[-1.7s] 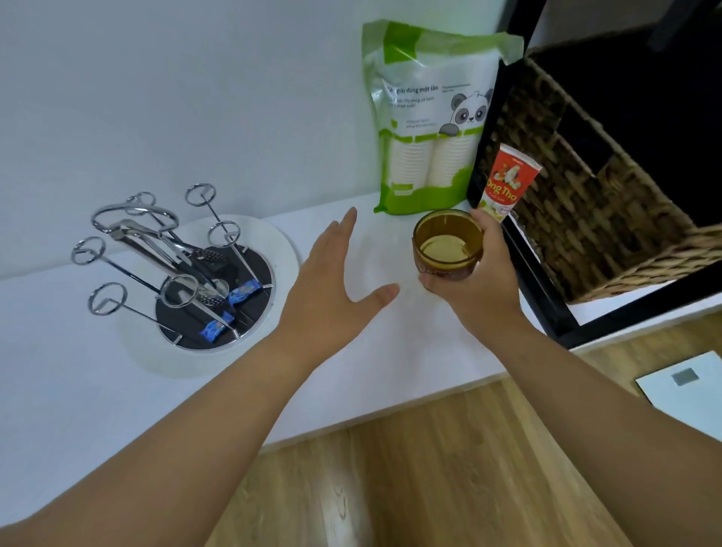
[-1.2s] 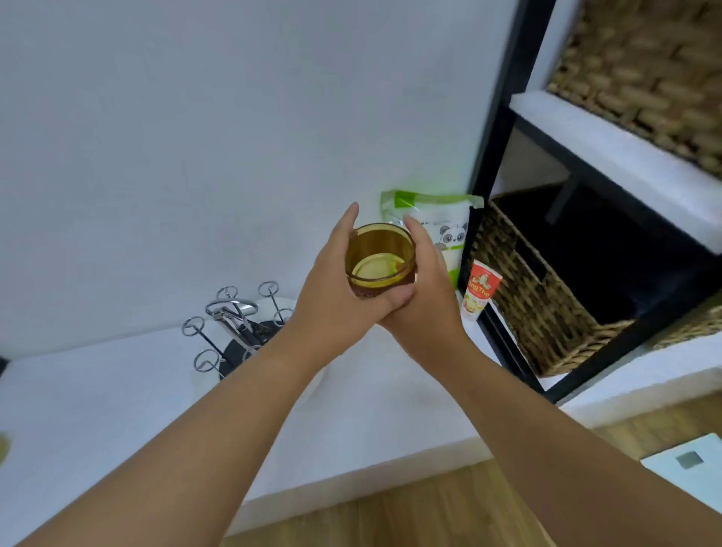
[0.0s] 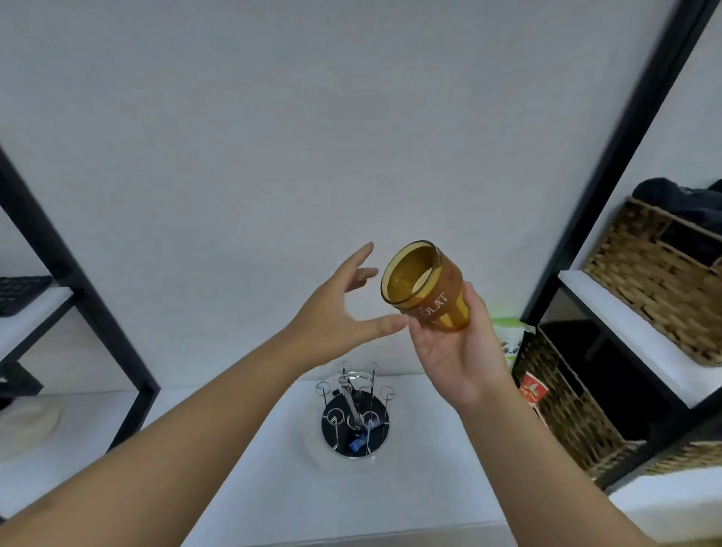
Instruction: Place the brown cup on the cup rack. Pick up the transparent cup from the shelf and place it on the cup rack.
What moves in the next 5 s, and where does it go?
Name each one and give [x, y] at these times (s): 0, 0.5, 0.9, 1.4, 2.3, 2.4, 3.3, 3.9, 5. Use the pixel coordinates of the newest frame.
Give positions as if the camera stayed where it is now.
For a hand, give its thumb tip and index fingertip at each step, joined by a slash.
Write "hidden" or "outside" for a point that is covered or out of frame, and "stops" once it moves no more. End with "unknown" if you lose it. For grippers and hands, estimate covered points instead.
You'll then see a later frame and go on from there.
brown glass cup: [426, 286] [416, 383] [399, 407] [368, 429] [355, 433] [350, 433] [328, 421] [324, 423] [351, 521]
left hand: [407, 317]/[374, 246] [345, 392]/[342, 370] [342, 418]/[341, 408] [339, 418]/[339, 407] [331, 411]/[335, 402] [326, 407]/[333, 400] [333, 417]/[324, 387] [324, 410]/[317, 382] unknown
right hand: [458, 284]/[428, 283] [427, 380]/[418, 377] [392, 407]/[410, 381] [360, 443]/[368, 401] [340, 453]/[358, 401] [337, 454]/[357, 401] [355, 431]/[358, 423] [350, 430]/[359, 404] unknown

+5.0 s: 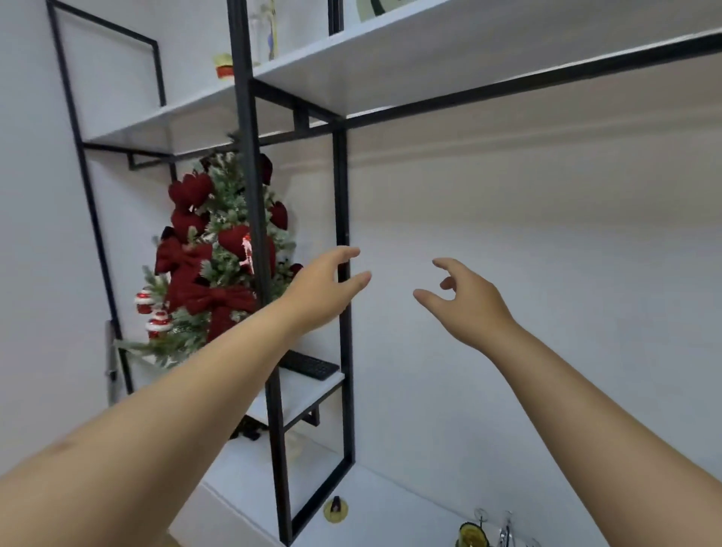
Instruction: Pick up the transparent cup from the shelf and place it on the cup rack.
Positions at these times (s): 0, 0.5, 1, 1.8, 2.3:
left hand: [370, 271]/[358, 246] [272, 290]/[266, 255] [107, 339]/[103, 312] outside [13, 321]/[7, 304]
right hand: [417, 285]/[436, 255] [346, 290]/[359, 263] [190, 312]/[187, 303] [39, 306]/[48, 295] [41, 292]/[48, 269]

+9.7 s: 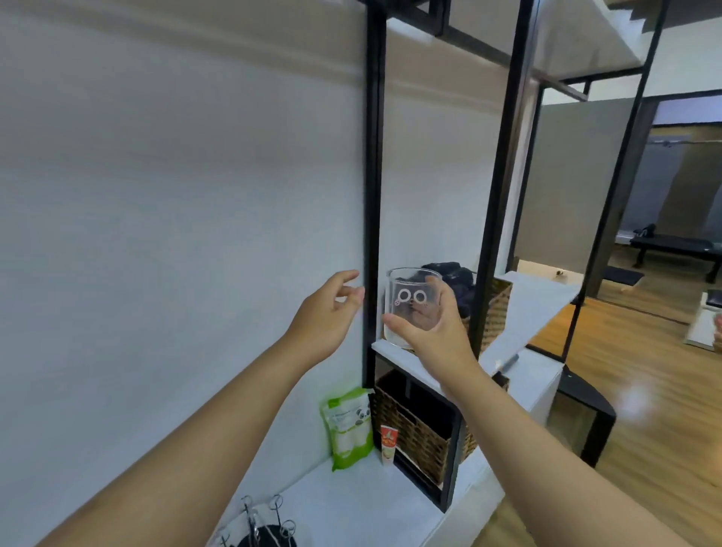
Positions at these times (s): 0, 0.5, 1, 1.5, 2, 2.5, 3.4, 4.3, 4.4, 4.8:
transparent cup with cartoon face: [413, 307] [440, 333] [374, 448] [325, 524] outside outside outside outside outside outside
metal cup rack with black base: [264, 532] [264, 532] [264, 532] [264, 532] [264, 532] [264, 532] [264, 532] [264, 532] [264, 532] outside
left hand: [357, 287]/[357, 272] [269, 330]/[267, 312] [321, 418]/[259, 387] [285, 482]/[237, 471] outside/[221, 545] outside outside outside outside outside
right hand: [377, 319]/[415, 276] [335, 354]/[354, 295] [281, 484]/[286, 407] [315, 487]/[294, 489] [297, 524]/[299, 491] outside/[261, 509] outside/[246, 532] outside/[240, 527] outside/[241, 526] outside/[257, 521]

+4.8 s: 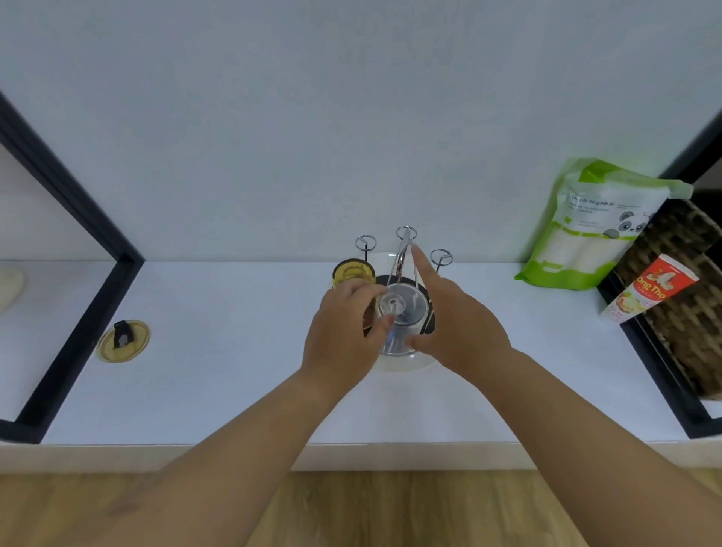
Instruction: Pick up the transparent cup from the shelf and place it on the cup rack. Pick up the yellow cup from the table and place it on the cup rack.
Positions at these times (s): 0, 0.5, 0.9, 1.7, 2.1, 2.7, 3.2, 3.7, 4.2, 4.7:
transparent cup with cartoon face: [400, 316] [378, 308] [360, 301] [351, 298] [375, 150] [375, 150] hidden hidden hidden hidden
left hand: [389, 313]/[381, 288] [389, 314]/[367, 278] [367, 303]/[353, 268] [363, 294]/[345, 257] [381, 141]/[375, 117] unknown
right hand: [403, 339]/[418, 247] [399, 328]/[400, 254] [406, 309]/[394, 254] [390, 307]/[399, 254] [423, 196]/[454, 132] unknown

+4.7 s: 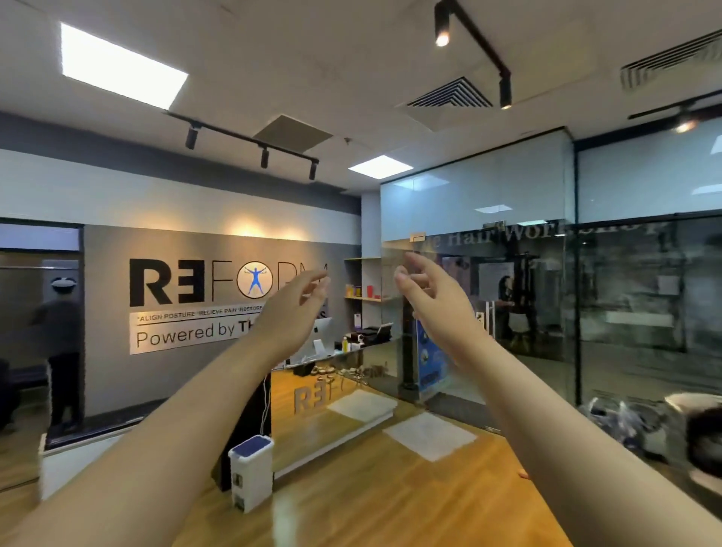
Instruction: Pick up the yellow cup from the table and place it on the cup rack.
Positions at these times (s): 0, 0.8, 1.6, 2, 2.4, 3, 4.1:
left hand: [326, 279]/[327, 267] [456, 284]/[462, 279] [593, 304]/[602, 301] [689, 345]/[699, 343] outside outside outside
right hand: [397, 272]/[406, 252] [502, 291]/[504, 282] [619, 308]/[630, 301] outside outside outside outside

